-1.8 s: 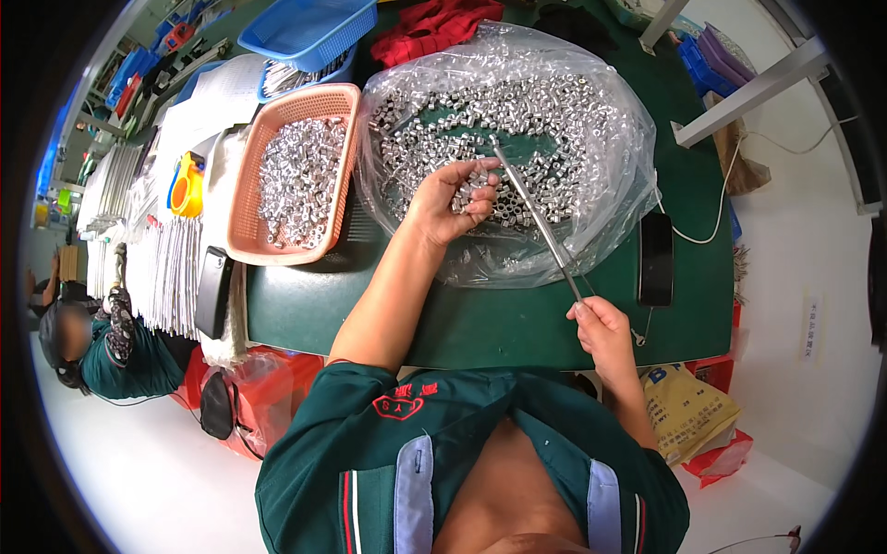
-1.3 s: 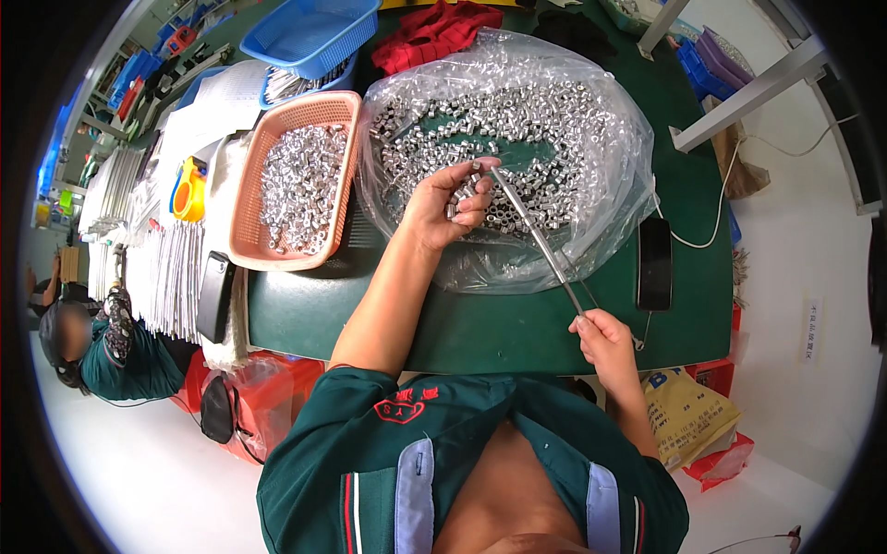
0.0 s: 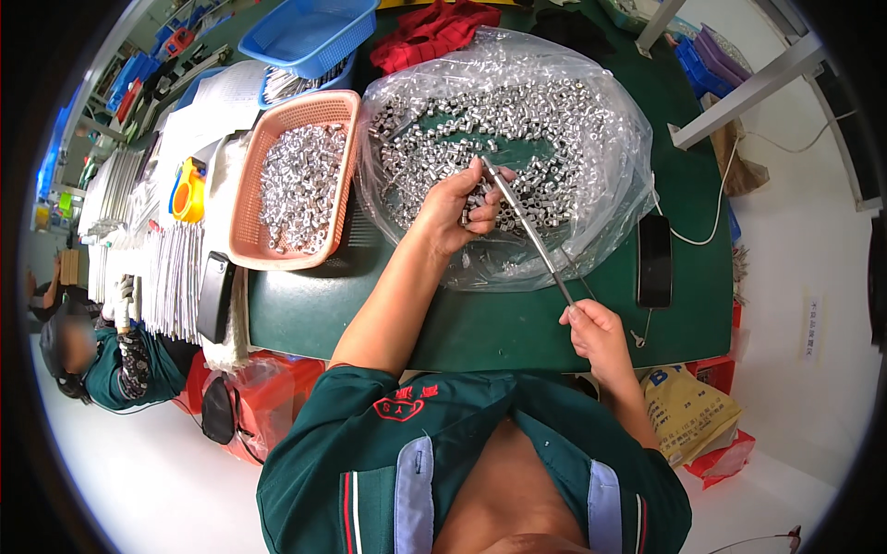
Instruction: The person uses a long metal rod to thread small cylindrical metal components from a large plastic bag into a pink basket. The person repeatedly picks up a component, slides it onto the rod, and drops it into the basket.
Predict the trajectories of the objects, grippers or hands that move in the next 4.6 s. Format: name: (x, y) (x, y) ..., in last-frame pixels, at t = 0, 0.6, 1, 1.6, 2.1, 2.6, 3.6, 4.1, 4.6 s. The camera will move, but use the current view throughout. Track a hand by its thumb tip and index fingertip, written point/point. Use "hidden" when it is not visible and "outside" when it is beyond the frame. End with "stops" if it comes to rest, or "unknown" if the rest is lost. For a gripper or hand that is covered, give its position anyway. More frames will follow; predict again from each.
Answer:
handful of small metal components: (473, 204) (455, 193) (461, 202) (466, 199) (463, 202) (482, 208) (451, 203) (464, 210) (454, 188)
left hand: (473, 158)/(509, 175) (454, 154)/(478, 160) (464, 159)/(484, 163) (469, 157)/(506, 167) (472, 167)/(497, 179) (479, 158)/(519, 187) (475, 171)/(476, 172) (487, 170)/(493, 188) (451, 160)/(473, 160)

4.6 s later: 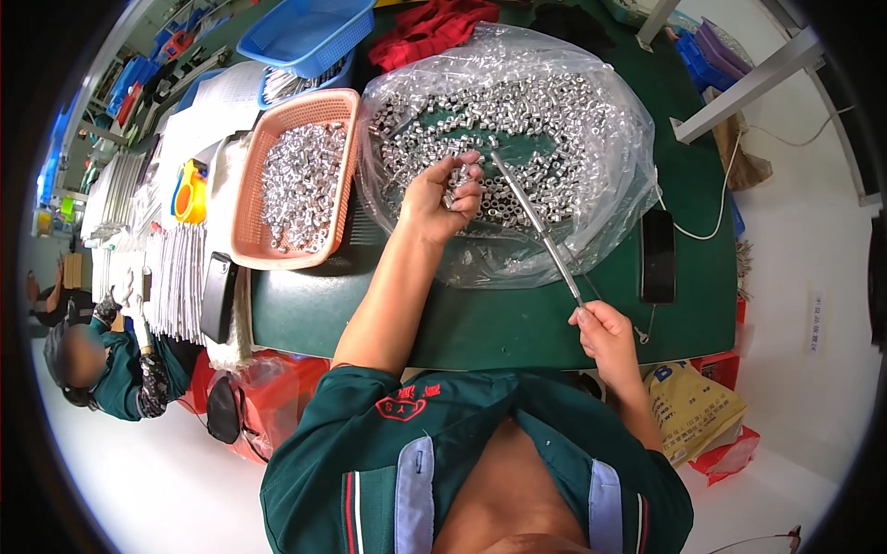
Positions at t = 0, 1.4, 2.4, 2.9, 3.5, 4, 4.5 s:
handful of small metal components: (455, 186) (483, 200) (463, 197) (470, 201) (461, 199) (465, 211) (463, 200)
left hand: (451, 157)/(474, 157) (482, 161)/(514, 175) (468, 161)/(487, 163) (476, 161)/(496, 175) (470, 162)/(488, 168) (493, 176)/(506, 192) (477, 172)/(491, 174)

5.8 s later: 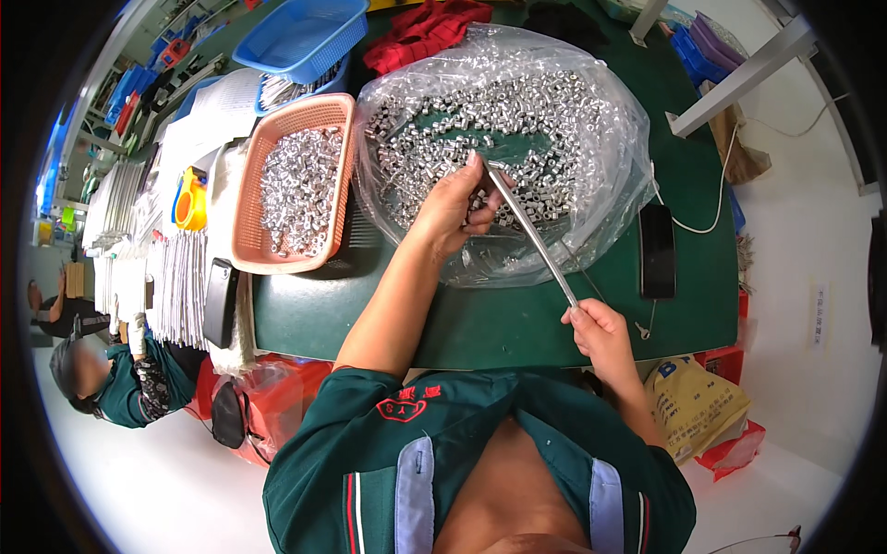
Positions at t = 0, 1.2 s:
handful of small metal components: (475, 204) (451, 194)
left hand: (476, 157)/(505, 183) (459, 164)/(477, 158)

